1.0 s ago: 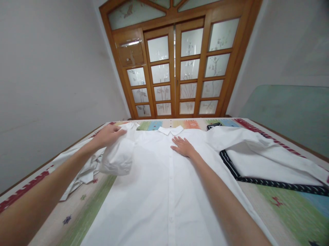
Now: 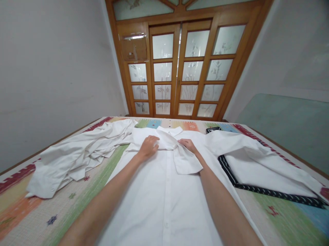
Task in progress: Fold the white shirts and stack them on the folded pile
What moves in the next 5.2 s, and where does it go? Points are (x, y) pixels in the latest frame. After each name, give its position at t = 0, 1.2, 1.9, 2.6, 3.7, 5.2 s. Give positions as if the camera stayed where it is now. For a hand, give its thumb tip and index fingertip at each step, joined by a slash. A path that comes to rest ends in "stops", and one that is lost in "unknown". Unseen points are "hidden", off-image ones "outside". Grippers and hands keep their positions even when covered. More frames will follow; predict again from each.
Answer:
left hand: (156, 145)/(159, 142) (131, 148)/(135, 138) (139, 145)/(141, 147) (141, 132)/(141, 132) (143, 140)/(143, 136) (148, 142)/(145, 137)

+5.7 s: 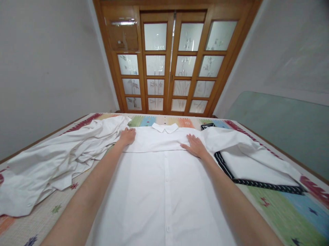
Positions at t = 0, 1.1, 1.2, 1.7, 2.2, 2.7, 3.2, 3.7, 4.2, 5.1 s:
left hand: (135, 133)/(136, 132) (129, 125)/(128, 128) (129, 123)/(128, 127) (131, 124)/(131, 125) (164, 130)/(168, 127) (179, 144)/(182, 143) (178, 145)/(180, 146) (169, 143)/(174, 144) (167, 143)/(169, 144) (159, 144)/(156, 137)
right hand: (181, 145)/(187, 136) (181, 144)/(185, 137) (181, 144)/(185, 137) (180, 145)/(185, 137) (182, 144)/(184, 138) (190, 141)/(187, 136) (190, 142)/(188, 138) (188, 143)/(184, 139) (185, 144)/(182, 140) (183, 144)/(183, 142)

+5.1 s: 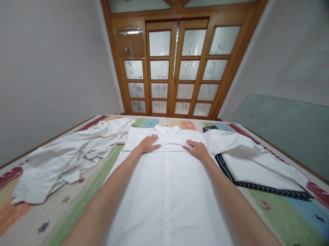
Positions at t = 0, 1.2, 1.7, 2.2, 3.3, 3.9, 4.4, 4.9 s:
left hand: (160, 145)/(158, 138) (161, 147)/(159, 138) (160, 144)/(158, 138) (160, 144)/(155, 137) (161, 145)/(155, 137) (160, 144)/(155, 137) (160, 141)/(155, 135) (153, 142)/(150, 136)
right hand: (184, 146)/(184, 144) (170, 147)/(166, 143) (168, 146)/(169, 140) (179, 144)/(180, 139) (163, 149)/(167, 143) (167, 142)/(168, 138) (165, 149)/(167, 142) (168, 147)/(171, 141)

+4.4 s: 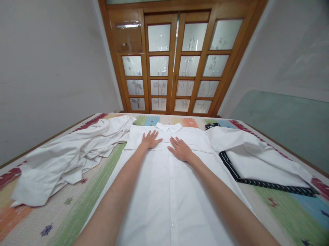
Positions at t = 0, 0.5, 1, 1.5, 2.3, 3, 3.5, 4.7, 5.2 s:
left hand: (163, 139)/(158, 132) (156, 140)/(152, 134) (147, 139)/(143, 134) (147, 140)/(139, 132) (149, 136)/(140, 130) (141, 133)/(137, 131) (144, 142)/(140, 136) (141, 143)/(140, 141) (140, 144)/(139, 142)
right hand: (168, 147)/(170, 140) (172, 145)/(174, 139) (181, 144)/(187, 138) (192, 142)/(198, 137) unknown

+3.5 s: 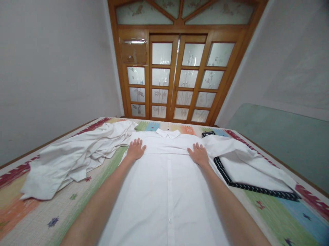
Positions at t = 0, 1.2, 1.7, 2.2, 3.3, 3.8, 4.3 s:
right hand: (189, 149)/(194, 145) (230, 148)/(236, 154) unknown

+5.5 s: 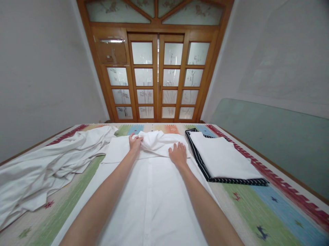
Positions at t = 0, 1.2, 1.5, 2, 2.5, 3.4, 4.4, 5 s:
left hand: (142, 138)/(134, 133) (108, 150)/(106, 145) (106, 149)/(105, 148) (106, 149)/(105, 150) (106, 149)/(106, 149) (107, 149)/(107, 149) (110, 152)/(112, 149) (123, 153)/(127, 150)

